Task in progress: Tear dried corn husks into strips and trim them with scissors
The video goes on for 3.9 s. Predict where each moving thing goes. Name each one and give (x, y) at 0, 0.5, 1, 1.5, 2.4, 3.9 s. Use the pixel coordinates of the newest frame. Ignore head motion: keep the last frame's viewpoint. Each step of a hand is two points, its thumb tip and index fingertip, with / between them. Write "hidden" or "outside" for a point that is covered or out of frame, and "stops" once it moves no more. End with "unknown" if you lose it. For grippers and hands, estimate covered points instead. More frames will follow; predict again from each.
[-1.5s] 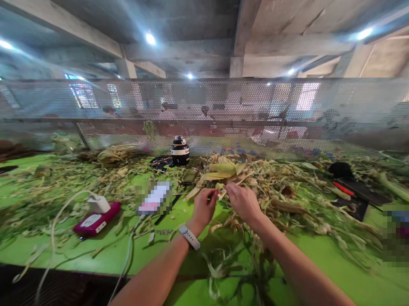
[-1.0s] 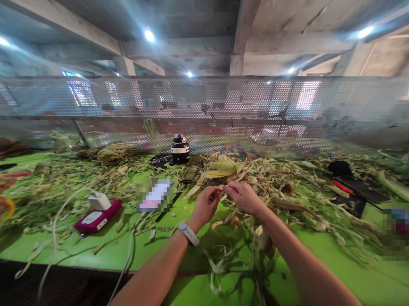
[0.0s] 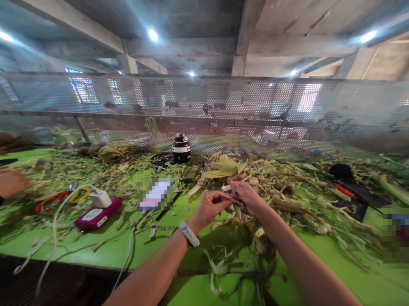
pale green corn husk piece: (231, 201) (230, 209) (231, 211) (228, 209) (223, 196) (224, 194)
left hand: (236, 202)/(233, 202) (232, 203)/(229, 205) (233, 208)/(230, 212) (230, 218)/(229, 214) (219, 196)/(225, 193) (215, 188)/(216, 186)
right hand: (228, 179)/(236, 192) (232, 182)/(242, 197) (222, 190)/(233, 200) (220, 196)/(227, 208) (223, 200)/(223, 201) (233, 190)/(235, 195)

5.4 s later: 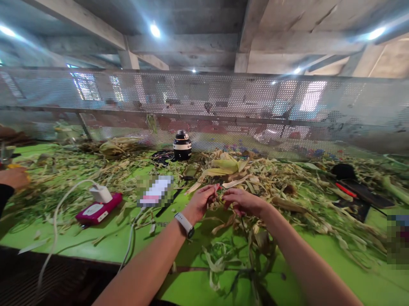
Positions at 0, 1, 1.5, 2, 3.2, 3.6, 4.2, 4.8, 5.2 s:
pale green corn husk piece: (219, 195) (218, 193) (222, 195) (221, 199) (219, 195) (212, 187) (216, 196) (223, 205) (211, 193)
left hand: (221, 186)/(219, 188) (220, 189)/(216, 193) (220, 194)/(221, 192) (213, 192)/(218, 193) (218, 185)/(217, 187) (208, 179)/(206, 179) (212, 182)/(207, 184) (222, 196)/(220, 196) (209, 184)/(210, 187)
right hand: (221, 198)/(224, 201) (224, 198)/(222, 199) (224, 192)/(223, 194) (224, 193)/(223, 196) (222, 189)/(230, 193) (235, 176)/(237, 183) (234, 176)/(240, 184) (233, 180)/(235, 188) (214, 215)/(214, 207)

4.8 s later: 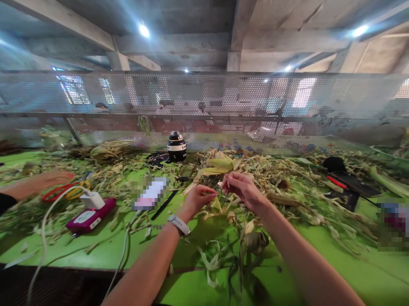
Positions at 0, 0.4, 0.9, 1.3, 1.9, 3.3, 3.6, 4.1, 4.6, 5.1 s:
pale green corn husk piece: (218, 203) (206, 193) (202, 188) (202, 187) (204, 189) (211, 189) (211, 190) (208, 185) stops
tangle of curled green husk scraps: (213, 258) (213, 258) (238, 235) (252, 222) (248, 225) stops
left hand: (217, 195)/(216, 194) (205, 183)/(205, 186) (200, 179)/(201, 181) (201, 178)/(201, 180) (206, 181)/(207, 182) (207, 186)/(213, 182) (209, 184)/(210, 181) (208, 184)/(209, 177) (206, 183)/(206, 177) (203, 187)/(206, 178)
right hand: (226, 178)/(229, 186) (209, 213)/(209, 205) (234, 225)/(227, 214) (254, 188)/(249, 188) (257, 198)/(252, 195) (224, 194)/(226, 198) (225, 197)/(226, 199) (224, 198)/(227, 202) (224, 196)/(227, 207) (225, 196)/(227, 210)

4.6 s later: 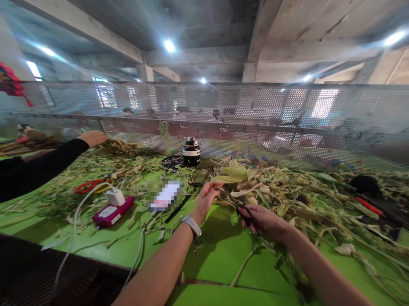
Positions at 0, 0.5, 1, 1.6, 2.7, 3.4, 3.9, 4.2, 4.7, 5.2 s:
black-handled scissors: (240, 208) (238, 209) (236, 209) (237, 209) (244, 207) (242, 209) (242, 210) (241, 209) (252, 203) (258, 206)
right hand: (239, 208)/(241, 220) (239, 208)/(241, 223) (238, 208)/(236, 223) (238, 207)/(236, 221) (245, 207)/(248, 219) (244, 209)/(248, 221) (244, 209)/(245, 220) (243, 209)/(245, 220) (249, 205)/(256, 210) (259, 210)/(259, 208)

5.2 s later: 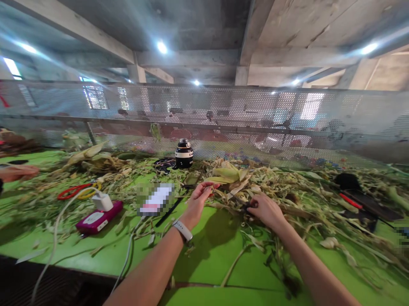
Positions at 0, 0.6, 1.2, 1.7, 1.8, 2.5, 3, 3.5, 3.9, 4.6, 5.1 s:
pale green corn husk piece: (216, 193) (226, 200) (224, 202) (217, 234) (221, 238) (225, 213) (226, 212) (226, 204) (230, 205) (225, 210) (229, 198)
left hand: (212, 188)/(213, 185) (225, 197)/(224, 186) (206, 182)/(218, 184) (235, 216)/(230, 219) (234, 215)/(228, 218) (225, 195)/(220, 206) (220, 192)/(220, 197) (224, 203)/(226, 196) (225, 201)/(226, 195) (230, 200)/(226, 205) (230, 200)/(224, 203)
right hand: (251, 209)/(251, 207) (228, 205)/(230, 212) (242, 192)/(242, 195) (233, 204)/(232, 203) (235, 201)/(232, 200) (222, 216)/(232, 223) (229, 208)/(232, 216) (236, 198)/(237, 203) (239, 198)/(239, 200) (234, 201)/(233, 207) (232, 205)/(235, 205)

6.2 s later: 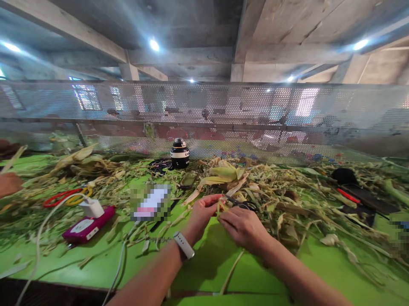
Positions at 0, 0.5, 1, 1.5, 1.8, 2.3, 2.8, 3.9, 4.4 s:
pale green corn husk piece: (222, 206) (222, 206) (228, 210) (225, 217) (227, 219) (226, 205) (217, 204) (219, 202) (224, 204)
left hand: (225, 204)/(224, 197) (220, 198)/(221, 193) (228, 208)/(226, 192) (227, 206)/(229, 195) (230, 209)/(229, 198) (226, 203)/(225, 189) (226, 203)/(223, 188) (222, 207)/(222, 194) (223, 213)/(228, 198)
right hand: (220, 220)/(220, 224) (226, 211)/(224, 215) (241, 192)/(242, 199) (244, 190)/(245, 197) (229, 212)/(227, 216) (226, 216)/(224, 214) (231, 203)/(233, 207) (222, 212)/(225, 221) (230, 202)/(233, 208)

